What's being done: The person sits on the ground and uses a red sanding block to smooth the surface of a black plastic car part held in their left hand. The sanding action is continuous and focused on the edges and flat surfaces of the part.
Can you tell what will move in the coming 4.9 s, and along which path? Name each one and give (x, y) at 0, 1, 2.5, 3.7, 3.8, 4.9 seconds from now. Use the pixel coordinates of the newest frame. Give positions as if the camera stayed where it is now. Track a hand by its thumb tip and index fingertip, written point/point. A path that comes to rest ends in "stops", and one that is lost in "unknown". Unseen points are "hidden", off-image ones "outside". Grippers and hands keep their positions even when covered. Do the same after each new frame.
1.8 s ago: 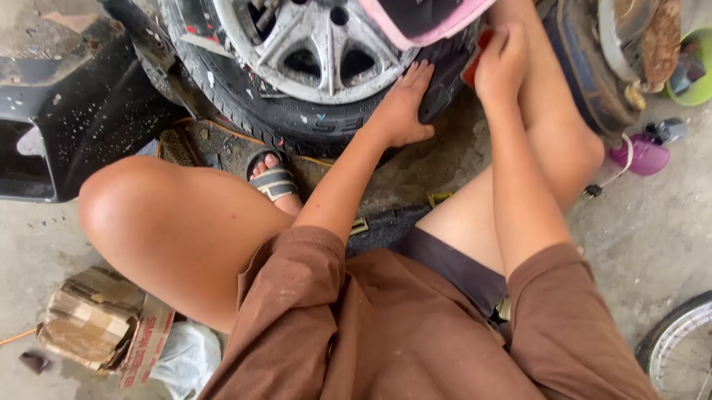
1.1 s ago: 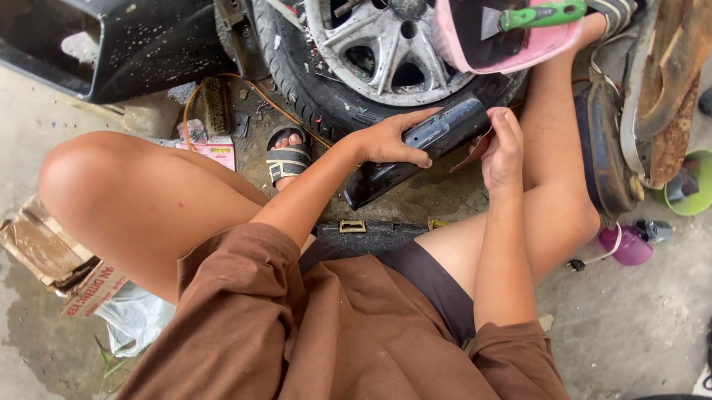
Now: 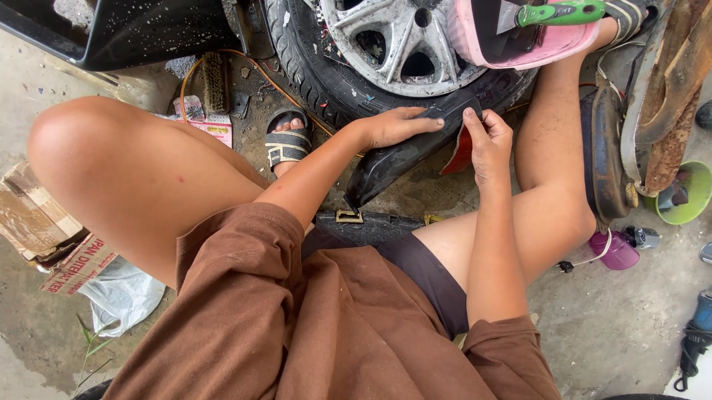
long black plastic car part: (409, 150) (439, 115) (418, 102) (415, 102) (424, 109) (370, 144)
red sanding block: (458, 152) (472, 148) (543, 68) (451, 100) (457, 107) (400, 115)
left hand: (441, 121)/(426, 112) (433, 108)/(444, 81) (370, 125)/(373, 71) (410, 83)/(394, 93) (428, 119)/(432, 76) (356, 172)/(331, 167)
right hand: (467, 113)/(464, 125) (486, 105)/(483, 115) (555, 63)/(599, 37) (462, 79)/(462, 76) (471, 81)/(467, 80) (397, 132)/(387, 93)

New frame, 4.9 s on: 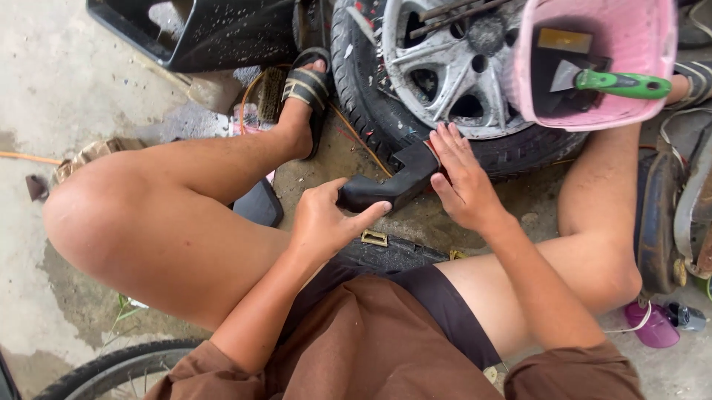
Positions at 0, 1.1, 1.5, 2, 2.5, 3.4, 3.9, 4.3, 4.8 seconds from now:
long black plastic car part: (404, 182) (420, 165) (423, 163) (424, 160) (419, 164) (422, 175) (385, 202) (399, 172) (396, 173)
red sanding block: (437, 158) (435, 138) (441, 133) (439, 131) (420, 159) (428, 148) (397, 169) (412, 138) (396, 153)
left hand: (386, 208)/(363, 198) (407, 199)/(379, 205) (413, 198)/(384, 201) (410, 200)/(382, 203) (406, 199)/(378, 205) (407, 205)/(381, 211) (390, 218)/(355, 226) (390, 202)/(354, 208) (381, 197)/(348, 211)
right hand: (432, 174)/(428, 135) (448, 171)/(415, 123) (446, 164)/(419, 120) (454, 184)/(431, 134) (440, 215)/(406, 166) (433, 197)/(410, 149) (393, 225)/(385, 170) (407, 199)/(405, 136) (397, 252)/(384, 159)

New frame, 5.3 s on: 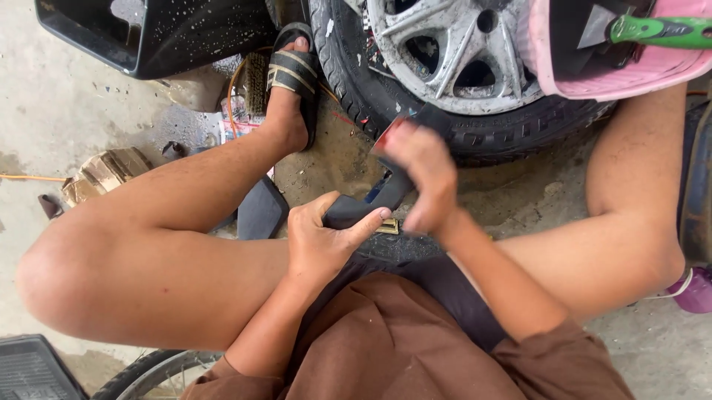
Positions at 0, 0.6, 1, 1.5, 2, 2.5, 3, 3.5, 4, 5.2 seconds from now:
red sanding block: (395, 140) (392, 151) (410, 127) (396, 147) (389, 143) (412, 123) (416, 122) (393, 154) (386, 161) (403, 140)
left hand: (385, 207)/(353, 224) (376, 213)/(351, 229) (372, 215)/(348, 230) (372, 212)/(347, 229) (376, 208)/(350, 225) (379, 208)/(352, 225) (376, 212)/(351, 226) (382, 213)/(354, 230) (383, 214)/(354, 230) (388, 216)/(355, 235)
right hand: (412, 239)/(385, 145) (412, 258)/(380, 160) (413, 205)/(400, 130) (404, 239)/(387, 151) (409, 246)/(380, 146) (428, 205)/(400, 124) (436, 172)/(410, 124) (425, 211)/(395, 141) (406, 254)/(376, 171) (422, 205)/(395, 145)

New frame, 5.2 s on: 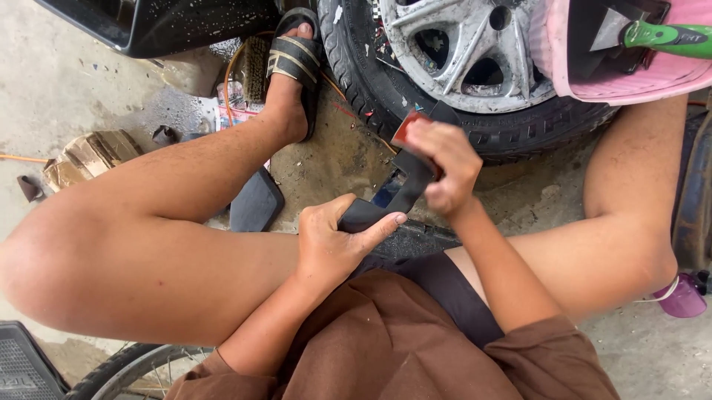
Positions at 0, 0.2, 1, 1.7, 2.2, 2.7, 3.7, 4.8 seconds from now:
long black plastic car part: (409, 178) (408, 180) (409, 178) (413, 175) (415, 170) (416, 162) stops
red sanding block: (415, 136) (396, 163) (401, 162) (428, 126) (445, 122) (442, 119) (415, 149) (417, 142)
left hand: (397, 214)/(361, 232) (401, 215)/(359, 234) (399, 217)/(358, 237) (399, 217)/(357, 237) (403, 214)/(362, 231) (398, 210)/(363, 226) (396, 196)/(361, 220) (401, 196)/(370, 209)
right hand: (433, 203)/(405, 140) (413, 249)/(386, 179) (416, 250)/(393, 178) (449, 211)/(416, 139) (456, 171)/(431, 127) (445, 173)/(428, 126) (385, 238)/(385, 162) (402, 225)/(394, 156)

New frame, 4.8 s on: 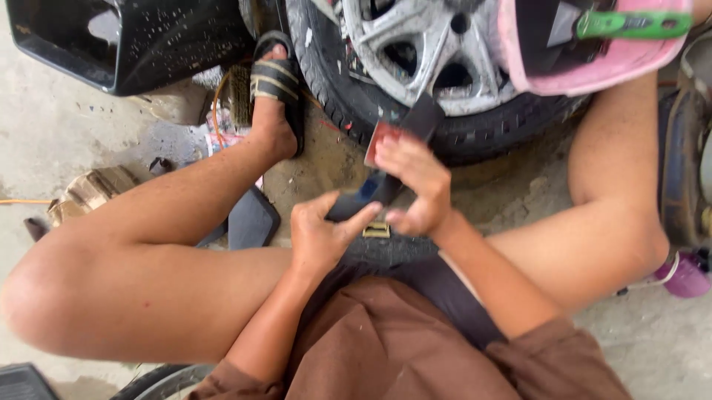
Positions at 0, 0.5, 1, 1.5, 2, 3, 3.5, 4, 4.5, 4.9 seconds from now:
long black plastic car part: (394, 161) (391, 165) (397, 162) (391, 165) (393, 161) (389, 159) (397, 146) (417, 130) (407, 142) (409, 130)
red sanding block: (389, 147) (407, 121) (424, 102) (387, 154) (429, 103) (407, 148) (431, 116) (428, 118) (424, 125) (428, 117)
left hand: (381, 199)/(353, 215) (381, 203)/(357, 218) (383, 204)/(357, 220) (382, 208)/(353, 226) (380, 207)/(344, 229) (374, 194)/(338, 209) (373, 188)/(367, 147) (382, 162)/(392, 123) (373, 177)/(374, 142) (384, 161)/(369, 123)
right hand: (383, 226)/(371, 162) (399, 175)/(393, 128) (415, 143)/(410, 104) (384, 229)/(374, 165) (422, 131)/(418, 102) (409, 165)/(392, 149) (440, 139)/(424, 111) (437, 144)/(427, 104) (431, 148)/(416, 117) (431, 144)/(422, 109)

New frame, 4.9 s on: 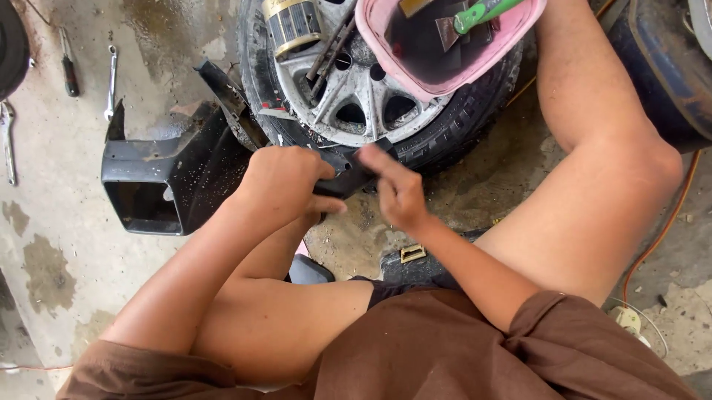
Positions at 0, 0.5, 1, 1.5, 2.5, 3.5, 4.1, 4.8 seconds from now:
long black plastic car part: (350, 177) (350, 170) (354, 178) (358, 177) (363, 172) (367, 170) stops
red sanding block: (365, 159) (354, 166) (359, 161) (364, 156) (381, 155) (386, 148) (371, 153) (385, 149)
left hand: (340, 208)/(320, 186) (349, 175)/(331, 180) (334, 189)/(333, 186) (340, 188)/(338, 185) (347, 190)/(342, 187) (345, 185)/(342, 181) (354, 197)/(350, 192) (356, 191)/(351, 191)
right hand: (380, 176)/(356, 156) (371, 188)/(349, 168) (375, 181)/(355, 161) (380, 176)/(361, 157) (387, 162)/(376, 144) (399, 153)/(384, 138) (384, 169)/(365, 148) (399, 160)/(384, 140)

